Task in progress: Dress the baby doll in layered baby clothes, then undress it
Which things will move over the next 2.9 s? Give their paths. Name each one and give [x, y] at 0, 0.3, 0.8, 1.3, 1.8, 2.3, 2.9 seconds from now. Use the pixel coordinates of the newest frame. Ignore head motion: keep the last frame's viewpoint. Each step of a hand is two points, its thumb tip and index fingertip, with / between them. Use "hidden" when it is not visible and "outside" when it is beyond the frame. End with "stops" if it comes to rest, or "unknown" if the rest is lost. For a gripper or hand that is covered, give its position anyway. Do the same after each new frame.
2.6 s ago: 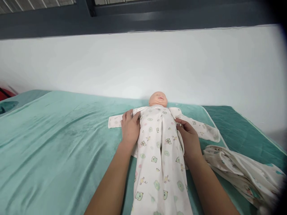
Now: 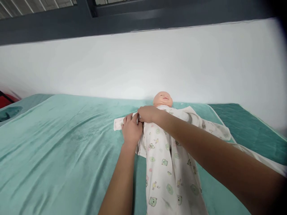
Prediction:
baby doll in white printed onesie: [166, 145] [169, 146] [178, 146] [179, 147] [175, 147] [169, 145] [167, 145]
white long-sleeved baby shirt: [141, 140] [142, 141] [143, 137] [144, 138] [145, 139] [196, 137] [195, 135]
left hand: [139, 121]/[139, 113] [137, 121]/[135, 112] [128, 121]/[130, 115] [131, 123]/[133, 112] [139, 121]/[138, 113] [138, 122]/[137, 113] [190, 122]/[189, 121]
right hand: [142, 120]/[143, 119] [143, 121]/[144, 120] [153, 116]/[149, 114] [152, 116]/[149, 116] [190, 116]/[188, 111] [194, 121]/[192, 113] [196, 118]/[192, 116]

